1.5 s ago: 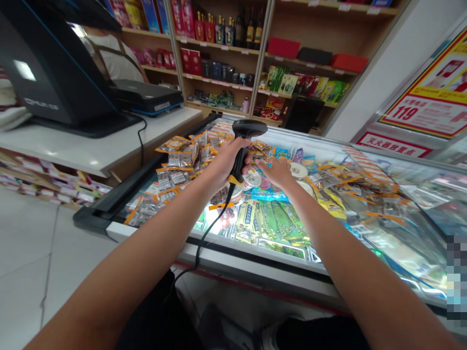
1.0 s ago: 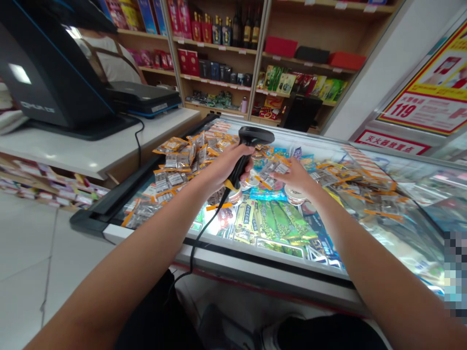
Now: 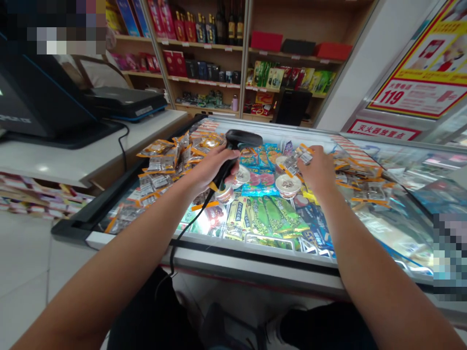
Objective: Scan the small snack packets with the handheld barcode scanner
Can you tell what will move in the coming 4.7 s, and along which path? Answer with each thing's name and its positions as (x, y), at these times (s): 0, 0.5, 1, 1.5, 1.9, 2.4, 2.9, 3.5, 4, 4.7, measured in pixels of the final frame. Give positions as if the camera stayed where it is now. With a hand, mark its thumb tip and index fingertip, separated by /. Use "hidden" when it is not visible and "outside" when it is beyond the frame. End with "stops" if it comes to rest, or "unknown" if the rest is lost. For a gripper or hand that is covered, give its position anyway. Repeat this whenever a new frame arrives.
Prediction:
black handheld barcode scanner: (236, 150) (214, 135) (214, 134) (220, 139) (232, 145) (258, 172) (258, 170) (201, 121) (193, 120) (252, 165)
orange-edged clear snack packet: hidden hidden (230, 182) (251, 182) (277, 162) (293, 157) (294, 154) hidden hidden hidden
orange-edged clear snack packet: (204, 198) (204, 198) (204, 198) (204, 198) (204, 198) (204, 198) (204, 198) (204, 198) (206, 200) (289, 150)
left hand: (242, 154)/(234, 160) (221, 132)/(218, 147) (219, 132)/(216, 147) (226, 137)/(224, 146) (240, 150)/(234, 155) (259, 186)/(253, 188) (258, 185)/(249, 188) (205, 119)/(209, 134) (200, 121)/(200, 131) (254, 179)/(244, 186)
right hand: (299, 161)/(310, 150) (227, 174)/(226, 170) (234, 189)/(235, 188) (246, 193)/(249, 180) (274, 162)/(273, 159) (284, 160)/(289, 157) (284, 159)/(289, 155) (264, 166)/(265, 164) (199, 194)/(210, 186) (281, 155)/(287, 152)

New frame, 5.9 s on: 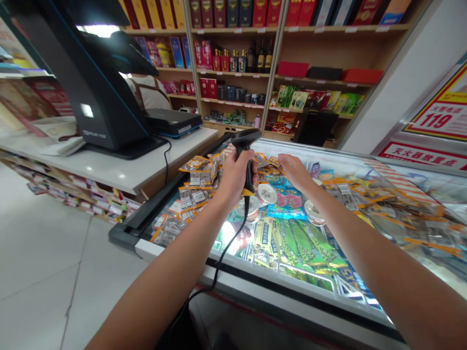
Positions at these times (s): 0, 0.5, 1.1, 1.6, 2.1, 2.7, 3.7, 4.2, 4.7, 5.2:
black handheld barcode scanner: (244, 149) (250, 147) (252, 151) (254, 152) (272, 160) (308, 201) (278, 168) (276, 166) (272, 167) (293, 184)
orange-edged clear snack packet: hidden hidden hidden (284, 180) (310, 169) (333, 176) hidden hidden hidden hidden
orange-edged clear snack packet: hidden hidden hidden hidden hidden hidden hidden hidden (287, 181) (327, 180)
left hand: (256, 151)/(250, 155) (262, 153)/(257, 158) (263, 156)/(257, 160) (266, 157)/(258, 161) (282, 171)/(274, 171) (304, 219)/(300, 218) (287, 175)/(279, 177) (286, 174)/(275, 176) (280, 174)/(275, 175) (299, 190)/(291, 210)
right hand: (279, 157)/(274, 159) (256, 162)/(260, 167) (258, 171)/(261, 166) (278, 185)/(281, 176) (319, 166)/(311, 171) (343, 171)/(336, 180) (319, 200)/(320, 191) (325, 183)/(339, 173) (286, 179)/(287, 177) (334, 178)/(332, 177)

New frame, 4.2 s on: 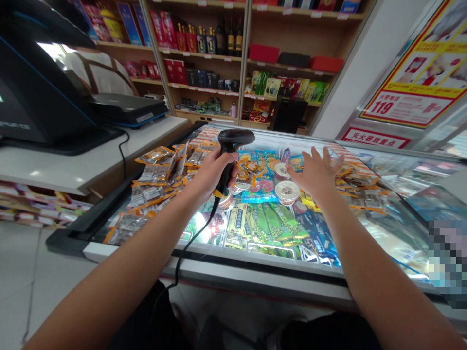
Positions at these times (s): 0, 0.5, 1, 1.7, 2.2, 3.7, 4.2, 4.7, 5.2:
black handheld barcode scanner: (231, 149) (228, 151) (248, 166) (240, 158) (225, 151) (251, 167) (227, 150) (230, 153) (240, 158)
orange-edged clear snack packet: hidden (255, 166) (286, 161) (290, 157) hidden hidden hidden hidden hidden
orange-edged clear snack packet: hidden hidden hidden hidden (245, 176) (292, 156) (315, 171) hidden hidden
orange-edged clear snack packet: hidden hidden hidden hidden hidden hidden (249, 190) (249, 190) (269, 171)
left hand: (240, 157)/(232, 160) (237, 157)/(233, 159) (253, 171)/(248, 191) (246, 163)/(240, 175) (231, 152)/(229, 162) (251, 175)/(239, 193) (233, 153)/(229, 162) (236, 155)/(232, 164) (247, 165)/(239, 173)
right hand: (288, 165)/(300, 155) (253, 164)/(255, 163) (291, 159)/(291, 159) (296, 159)/(293, 154) (244, 183)/(243, 169) (299, 156)/(288, 155) (316, 168)/(326, 167) (251, 193)/(265, 189) (276, 170)/(280, 164)

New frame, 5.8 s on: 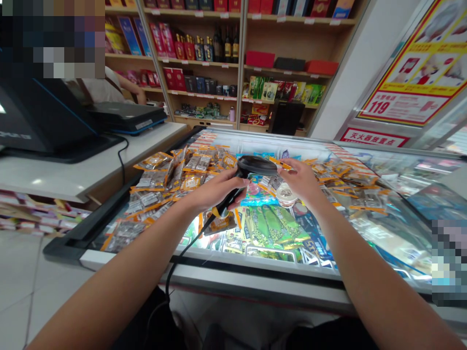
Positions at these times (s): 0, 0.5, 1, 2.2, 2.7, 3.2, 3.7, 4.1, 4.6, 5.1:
black handheld barcode scanner: (250, 172) (237, 162) (219, 150) (242, 164) (234, 159) (230, 156) (225, 155) (235, 160) (244, 168) (239, 161)
orange-edged clear snack packet: (221, 223) (221, 223) (217, 219) (272, 168) (289, 152) hidden hidden hidden hidden hidden
orange-edged clear snack packet: hidden hidden hidden hidden hidden hidden (247, 182) (275, 167) (277, 173) (337, 141)
left hand: (250, 183)/(242, 191) (244, 169)/(236, 173) (228, 154)/(225, 160) (246, 172)/(240, 187) (242, 166)/(236, 173) (239, 163)/(233, 166) (234, 160)/(228, 163) (242, 170)/(237, 171) (248, 180)/(240, 185) (246, 173)/(239, 172)

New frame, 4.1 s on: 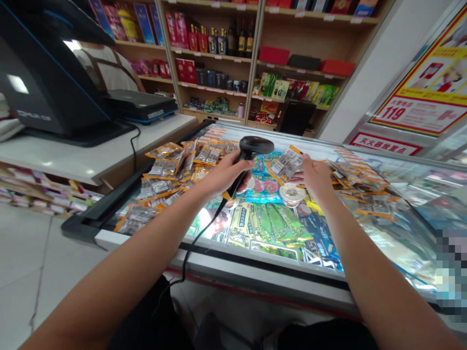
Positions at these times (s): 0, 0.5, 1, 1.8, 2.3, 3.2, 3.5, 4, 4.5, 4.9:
black handheld barcode scanner: (249, 155) (258, 162) (253, 155) (225, 135) (223, 137) (261, 165) (264, 170) (249, 155) (246, 153) (240, 147)
orange-edged clear snack packet: (285, 165) (287, 171) (351, 143) hidden hidden hidden hidden hidden hidden hidden
orange-edged clear snack packet: hidden hidden hidden (236, 177) (244, 177) (281, 175) (285, 174) (344, 151) (352, 173) hidden
left hand: (256, 164)/(250, 165) (261, 175)/(252, 179) (260, 167)/(252, 166) (236, 143)/(230, 146) (235, 142)/(229, 146) (263, 178)/(254, 179) (266, 184)/(257, 185) (257, 164)/(249, 166) (254, 161)/(248, 163) (249, 155)/(240, 156)
right hand: (300, 153)/(294, 168) (298, 156)/(295, 177) (365, 141)/(346, 152) (242, 174)/(243, 176) (238, 188)/(248, 176) (288, 164)/(286, 167) (288, 165)/(285, 171) (345, 153)/(340, 148) (358, 169)/(361, 175) (318, 159)/(309, 157)

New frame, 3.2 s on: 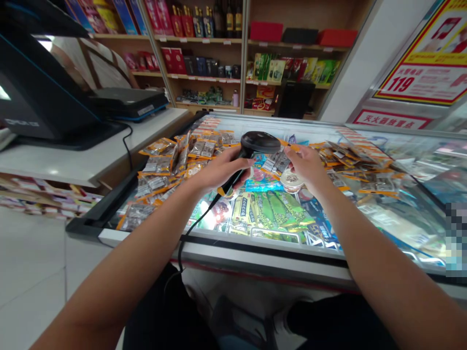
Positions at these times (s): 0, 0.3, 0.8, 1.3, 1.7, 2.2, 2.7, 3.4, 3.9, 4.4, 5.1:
black handheld barcode scanner: (252, 150) (257, 155) (240, 141) (236, 138) (230, 132) (218, 129) (242, 142) (241, 141) (222, 130) (195, 118) (201, 122)
orange-edged clear snack packet: (277, 160) (281, 158) (343, 128) (352, 151) hidden hidden hidden hidden hidden hidden hidden
orange-edged clear snack packet: hidden hidden hidden hidden hidden (241, 153) (276, 142) (280, 139) (369, 184) (354, 193) (354, 193)
left hand: (255, 163)/(247, 166) (259, 170)/(251, 172) (248, 150)/(242, 152) (245, 147)/(239, 149) (239, 140)/(231, 142) (229, 133)/(223, 138) (249, 150)/(244, 163) (247, 147)/(244, 157) (231, 135)/(228, 142) (208, 120)/(202, 126) (213, 124)/(209, 128)
right hand: (284, 148)/(283, 151) (284, 149)/(282, 155) (344, 130)/(339, 125) (360, 146)/(362, 153) (315, 139)/(306, 138) (245, 161)/(245, 152) (290, 152)/(283, 147) (290, 149)/(283, 141) (361, 188)/(365, 179) (233, 160)/(230, 153) (236, 146)/(239, 141)

